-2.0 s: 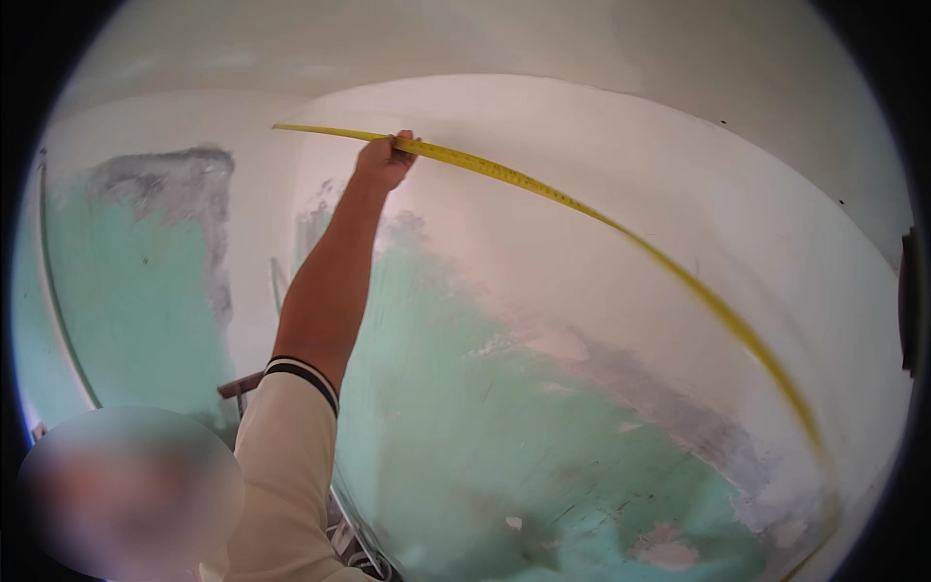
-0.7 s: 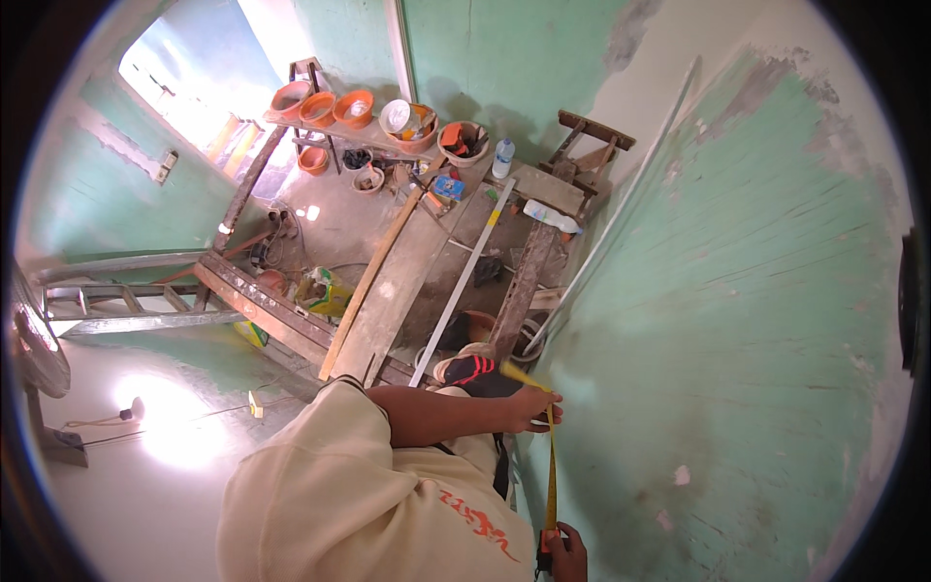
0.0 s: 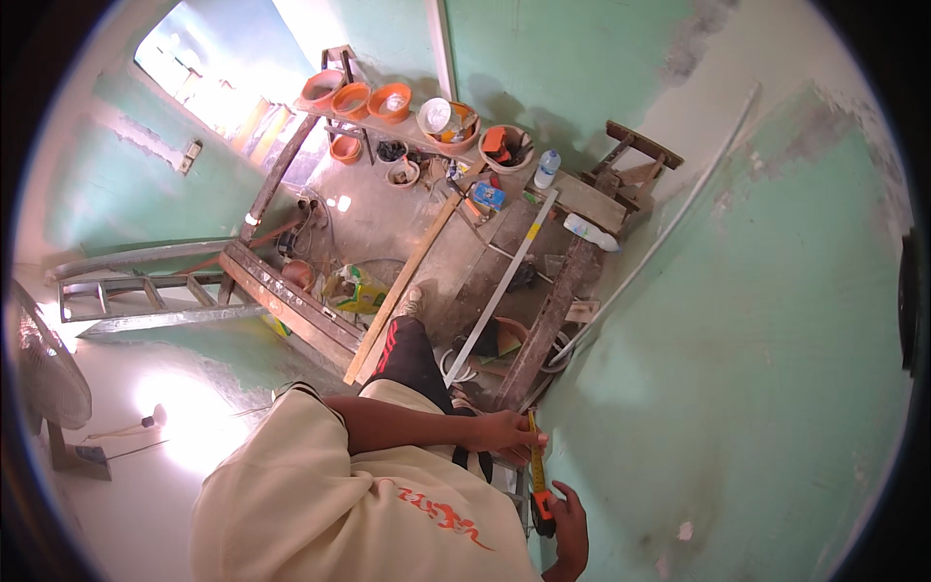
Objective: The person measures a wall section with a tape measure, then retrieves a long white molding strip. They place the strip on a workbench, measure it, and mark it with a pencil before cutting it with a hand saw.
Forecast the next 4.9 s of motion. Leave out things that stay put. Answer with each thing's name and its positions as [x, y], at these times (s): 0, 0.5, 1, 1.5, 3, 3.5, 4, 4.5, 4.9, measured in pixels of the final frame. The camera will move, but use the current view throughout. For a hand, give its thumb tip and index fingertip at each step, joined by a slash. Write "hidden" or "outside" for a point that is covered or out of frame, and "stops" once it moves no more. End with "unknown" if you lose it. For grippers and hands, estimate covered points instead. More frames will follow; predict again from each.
orange and black tape measure: [543, 509] [429, 296] [298, 261] [308, 342] [354, 173] hidden hidden hidden hidden
long white molding strip: [439, 51] [439, 51] [439, 51] [439, 51] [439, 51] outside stops
left hand: [541, 439]/[539, 450] [427, 268]/[445, 288] [298, 242]/[308, 249] [312, 321]/[315, 332] [352, 164]/[355, 167] [348, 85]/[353, 89] [374, 51]/[377, 57] [372, 64]/[378, 67] [378, 54]/[385, 58]
right hand: [551, 498]/[554, 485] [440, 281]/[454, 283] [445, 277]/[466, 279] [473, 223]/[488, 229] outside outside stops

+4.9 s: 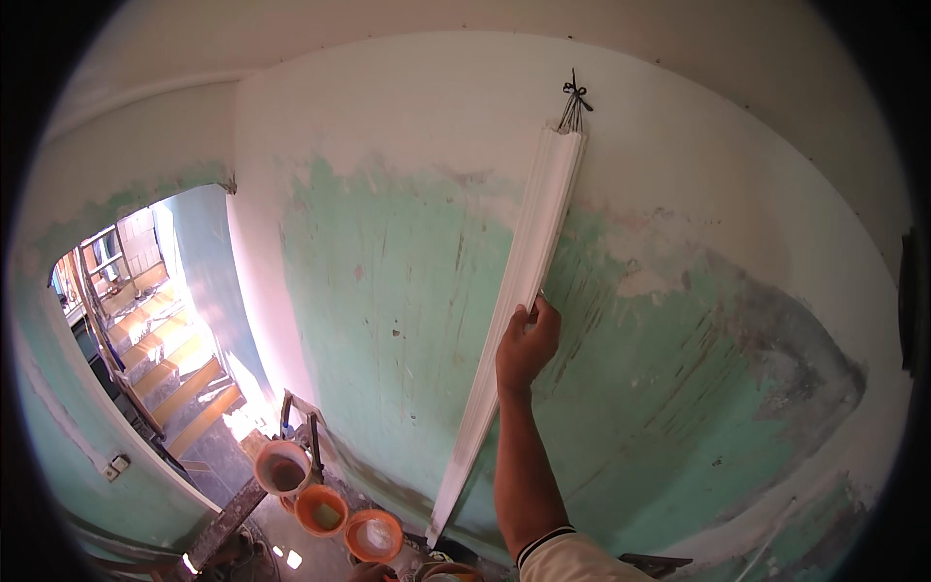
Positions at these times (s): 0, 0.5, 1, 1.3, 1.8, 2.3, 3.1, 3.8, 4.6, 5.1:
orange and black tape measure: hidden [423, 517] [437, 491] [417, 486] [393, 480] [371, 496] [362, 502] [378, 525] [260, 482] [240, 473]
long white molding strip: [516, 298] [525, 277] [489, 345] [414, 386] [313, 470] [303, 513] [292, 540] [336, 580] [350, 559] [358, 570]
left hand: [385, 569]/[393, 570] [431, 494]/[427, 483] [460, 464]/[451, 459] [438, 457]/[431, 463] [400, 452]/[408, 448] [372, 466]/[378, 456] [353, 479]/[357, 465] [367, 520]/[365, 492] [260, 444]/[263, 431] [235, 432]/[247, 429]
right hand: [524, 307]/[535, 300] [538, 283]/[548, 274] [509, 313]/[523, 291] [508, 349]/[513, 327] [442, 523]/[416, 529] [426, 523]/[400, 519] [418, 525]/[402, 526] [455, 548]/[440, 551] [471, 551]/[462, 551] [480, 567]/[476, 567]

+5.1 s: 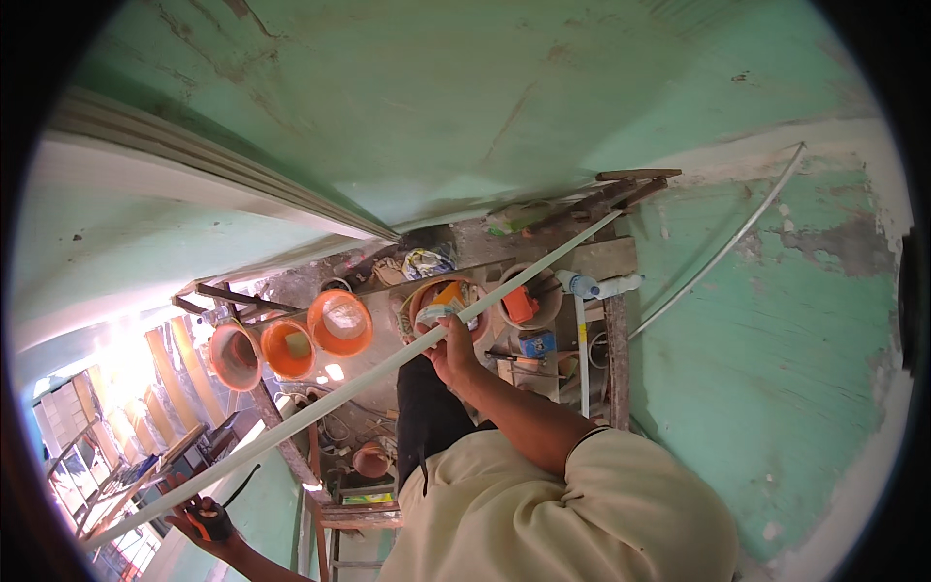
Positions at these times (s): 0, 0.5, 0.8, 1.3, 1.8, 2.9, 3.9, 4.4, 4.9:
orange and black tape measure: [208, 519] [290, 560] outside outside outside [437, 567] [410, 524] [394, 492] [384, 482]
long white molding strip: [356, 386] [353, 412] [395, 451] [426, 465] [480, 488] [470, 492] [456, 468] [475, 442] [458, 431]
left hand: [168, 516]/[164, 484] [251, 565]/[237, 533] outside/[314, 574] outside/[370, 560] outside [412, 564]/[414, 555] [397, 511]/[401, 507] [378, 486]/[384, 483] [371, 475]/[375, 474]
right hand: [441, 321]/[438, 316] [530, 358]/[517, 350] [571, 386]/[558, 377] [562, 406]/[550, 408] [537, 476]/[539, 472] [571, 475]/[566, 474] [536, 464]/[531, 460] [500, 443]/[509, 443] [486, 437]/[500, 442]

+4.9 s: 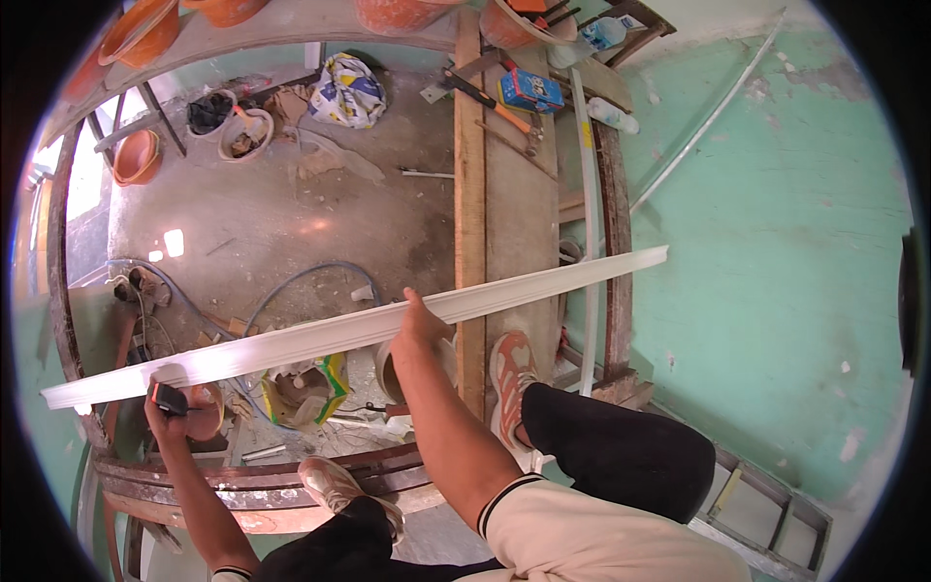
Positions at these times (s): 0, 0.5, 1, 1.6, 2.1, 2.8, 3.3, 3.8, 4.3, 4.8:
orange and black tape measure: [169, 397] [176, 372] [179, 371] [407, 338] [541, 217] [550, 215] stops
long white molding strip: [342, 333] [330, 309] [274, 306] [400, 309] [400, 309] [419, 311] [433, 309] stops
narrow wooden plank: [470, 233] [470, 233] [470, 233] [470, 233] [470, 233] [467, 224] [468, 218] stops
hammer with orange and black handle: [492, 103] [492, 103] [492, 103] [492, 103] [492, 103] [492, 103] [498, 111] [527, 142] [528, 160] [528, 160]
metal try square with red handle: [473, 68] [473, 68] [473, 68] [473, 68] [473, 68] [473, 68] [473, 68] [473, 68] [472, 67] [501, 75]
left hand: [153, 378]/[159, 377] [163, 344]/[169, 339] [166, 347]/[174, 345] [327, 279]/[360, 280] [464, 376]/[438, 363] [471, 346]/[444, 336] stops
right hand: [409, 290]/[438, 323] [382, 324]/[376, 353] [397, 375]/[401, 355] [409, 374]/[371, 302] [525, 231]/[534, 201] [431, 313]/[421, 272] [437, 93]/[444, 70] [472, 162]/[467, 145] [426, 101]/[424, 77] [478, 139]/[483, 119]

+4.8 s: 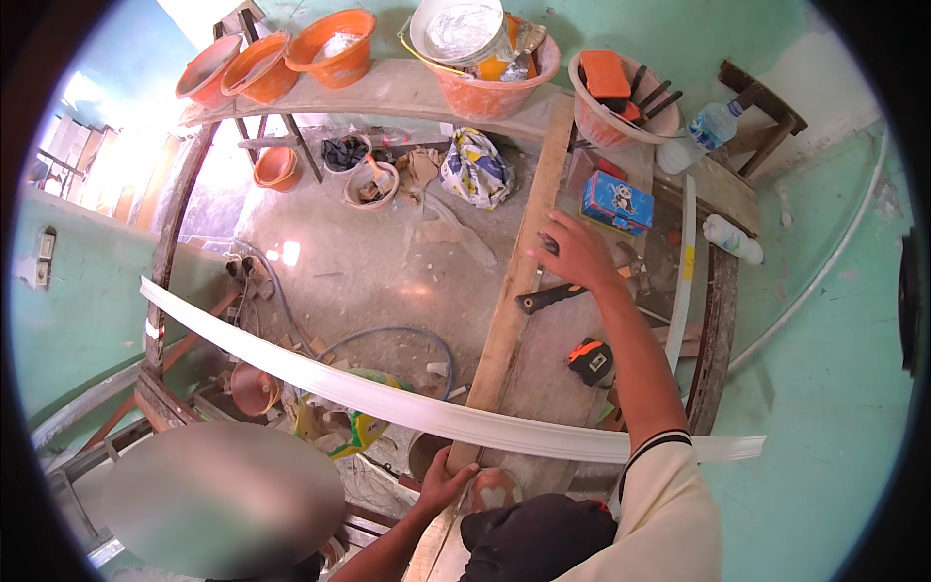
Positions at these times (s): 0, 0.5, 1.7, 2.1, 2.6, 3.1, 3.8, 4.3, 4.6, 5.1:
long white molding strip: [433, 416] [433, 416] [440, 396] [442, 370] [403, 361] [372, 352] [333, 332] [294, 284] [283, 283] [303, 340]
narrow wooden plank: [503, 335] [494, 342] [462, 351] [406, 353] [309, 414] [286, 370] [254, 350] [244, 342] [234, 345] [210, 348]
left hand: [475, 467]/[459, 449] [468, 461]/[446, 448] [422, 465]/[399, 451] [383, 481]/[362, 466] [373, 461]/[354, 463] [313, 384]/[300, 383] [268, 349]/[257, 347] [237, 305]/[229, 307] [228, 314]/[213, 310] [223, 369]/[217, 359]
right hand: [533, 253]/[548, 230] [544, 287]/[558, 261] [489, 423]/[465, 372] [493, 395]/[468, 342] [500, 393]/[472, 340] [499, 394]/[468, 334] [498, 388]/[461, 314] [471, 345]/[424, 262] [469, 348]/[426, 255] [491, 409]/[463, 345]

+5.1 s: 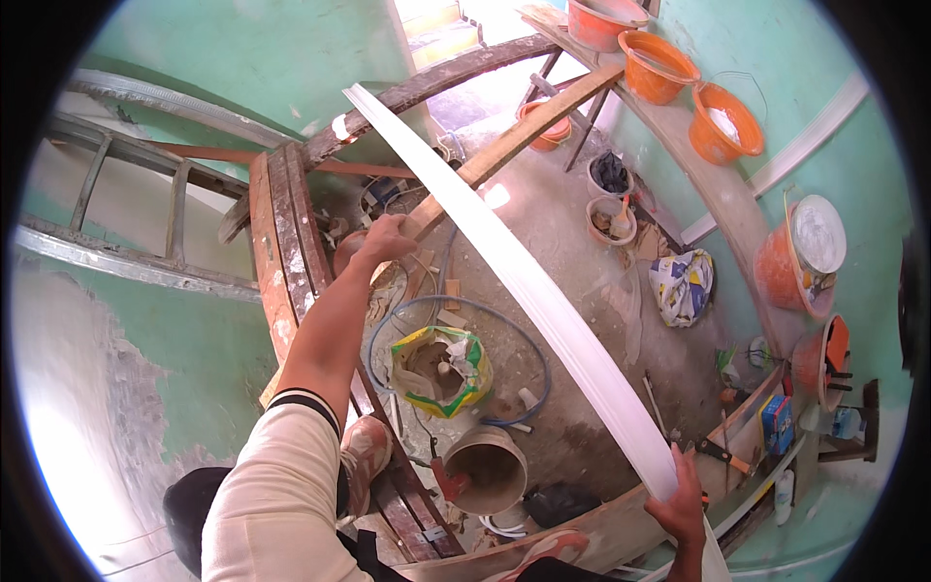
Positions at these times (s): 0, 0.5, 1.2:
long white molding strip: [553, 317] [528, 332] [521, 339]
narrow wooden plank: [425, 215] [400, 212] [356, 238]
left hand: [412, 243]/[409, 226] [376, 246]/[376, 221] [331, 253]/[335, 226]
right hand: [655, 500]/[680, 444] [630, 508]/[654, 462] [628, 517]/[651, 471]

